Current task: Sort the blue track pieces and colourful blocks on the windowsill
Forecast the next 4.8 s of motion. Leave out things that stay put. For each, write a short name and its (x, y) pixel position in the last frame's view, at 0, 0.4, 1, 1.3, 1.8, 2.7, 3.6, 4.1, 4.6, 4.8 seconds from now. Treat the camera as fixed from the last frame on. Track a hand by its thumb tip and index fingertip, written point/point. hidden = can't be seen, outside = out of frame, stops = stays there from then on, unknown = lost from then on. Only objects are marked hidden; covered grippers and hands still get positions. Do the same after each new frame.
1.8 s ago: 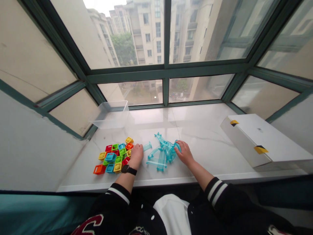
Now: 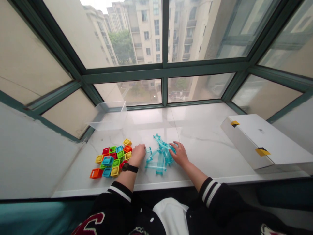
straight translucent blue track piece: (148, 151) (149, 144) hidden hidden hidden (152, 158) stops
pile of translucent blue track pieces: (161, 155) (160, 155) (161, 156) (159, 160) (159, 162) (161, 160) (161, 160) (166, 161) stops
left hand: (144, 149)/(145, 148) (146, 141)/(144, 136) (157, 142)/(158, 139) (155, 144)/(155, 143) (150, 147)/(150, 142) (142, 167)/(141, 159) (154, 167)/(153, 159) (157, 168)/(158, 161) (168, 180)/(167, 165) (174, 184)/(174, 166)
right hand: (170, 149)/(169, 144) (170, 150)/(169, 144) (173, 150)/(169, 145) (170, 155)/(166, 148) (170, 157)/(169, 148) (186, 162)/(185, 155) (169, 154)/(168, 148) (177, 157)/(175, 150) (175, 154)/(173, 152) (175, 153)/(173, 152)

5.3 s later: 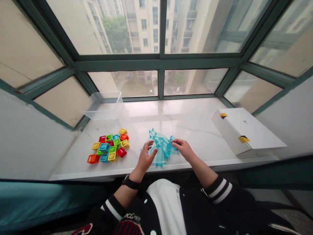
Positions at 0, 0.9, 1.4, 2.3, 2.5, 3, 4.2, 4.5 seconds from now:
wavy translucent blue track piece: (163, 143) (164, 147) (201, 130) stops
left hand: (156, 149)/(154, 141) (151, 145)/(151, 139) (140, 154)/(140, 149) stops
right hand: (172, 144)/(170, 143) (174, 155)/(173, 147) (201, 139)/(206, 137) (200, 138)/(204, 136) (200, 138)/(204, 136) (200, 138)/(204, 136) (177, 143)/(175, 143) (163, 142)/(159, 138)

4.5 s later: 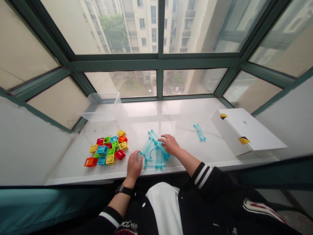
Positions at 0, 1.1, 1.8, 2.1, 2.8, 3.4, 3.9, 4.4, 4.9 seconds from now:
straight translucent blue track piece: hidden hidden hidden hidden (175, 139) (162, 140) (182, 137) (176, 133) (176, 133)
straight translucent blue track piece: (146, 147) (146, 147) (146, 147) (146, 147) (146, 147) (135, 144) stops
pile of translucent blue track pieces: (157, 151) (157, 152) (162, 150) (163, 149) (163, 148) (151, 147) (153, 148) stops
left hand: (141, 157)/(140, 152) (148, 161)/(146, 151) (160, 164)/(157, 150) (164, 159)/(161, 147) (167, 159)/(168, 148) (152, 158)/(155, 148) (176, 154)/(176, 144) (180, 146)/(174, 138) (180, 147)/(174, 138)
right hand: (163, 144)/(158, 140) (159, 145)/(158, 142) (169, 148)/(167, 145) (170, 151)/(168, 148) (176, 144)/(176, 143) (166, 149)/(164, 144) (184, 146)/(182, 142) (179, 142)/(178, 135) (181, 144)/(179, 139)

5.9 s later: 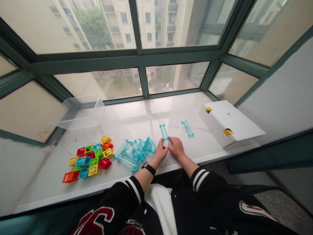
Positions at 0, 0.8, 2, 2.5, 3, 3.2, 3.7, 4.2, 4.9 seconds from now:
curved translucent blue track piece: hidden hidden hidden hidden hidden hidden hidden (147, 140) (159, 141)
left hand: (169, 146)/(163, 137) (168, 147)/(163, 138) (170, 147)/(163, 138) (140, 153)/(140, 149) (129, 163)/(128, 158) (132, 161)/(132, 156) (135, 160)/(135, 154) (142, 161)/(142, 153) (159, 160)/(161, 150)
right hand: (170, 143)/(168, 137) (170, 143)/(168, 137) (170, 143)/(169, 137) (172, 143)/(171, 138) (153, 153)/(149, 148) (149, 154)/(143, 148) (149, 151)/(145, 147) (151, 146)/(151, 145) (165, 151)/(164, 150)

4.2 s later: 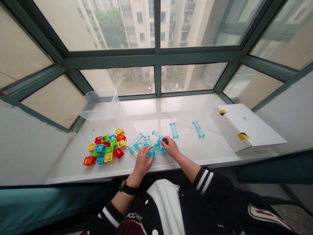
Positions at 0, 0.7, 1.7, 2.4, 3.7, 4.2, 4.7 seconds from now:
curved translucent blue track piece: (158, 136) (171, 138) (185, 129) stops
left hand: (153, 154)/(153, 147) (170, 155)/(172, 146) (189, 144)/(185, 134) (188, 145)/(186, 133) (170, 140)/(170, 134) (134, 153)/(128, 145) (138, 155)/(134, 147)
right hand: (161, 142)/(162, 141) (176, 148)/(174, 146) (188, 136)/(186, 135) (192, 138)/(187, 134) (192, 138)/(189, 134) (193, 144)/(189, 142) (191, 149)/(188, 147)

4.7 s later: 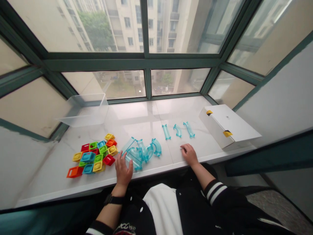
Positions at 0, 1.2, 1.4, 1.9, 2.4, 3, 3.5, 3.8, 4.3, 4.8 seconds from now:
curved translucent blue track piece: (157, 146) (157, 146) (157, 146) (158, 146) (163, 147) (166, 147) (166, 146) (165, 145) (167, 143) (178, 135)
left hand: (130, 160)/(126, 152) (134, 160)/(131, 152) (133, 160)/(131, 152) (134, 160)/(131, 152) (133, 160)/(129, 152) (165, 157)/(167, 151) (167, 155)/(166, 152) (166, 154)/(165, 153) (169, 151)/(168, 149) (179, 146)/(179, 139)
right hand: (183, 149)/(180, 148) (160, 156)/(157, 149) (161, 155)/(158, 148) (163, 152)/(162, 149) (168, 154)/(167, 150) (171, 157)/(170, 151) (172, 157)/(170, 151) (172, 157)/(169, 150) (174, 153)/(171, 151) (184, 144)/(182, 142)

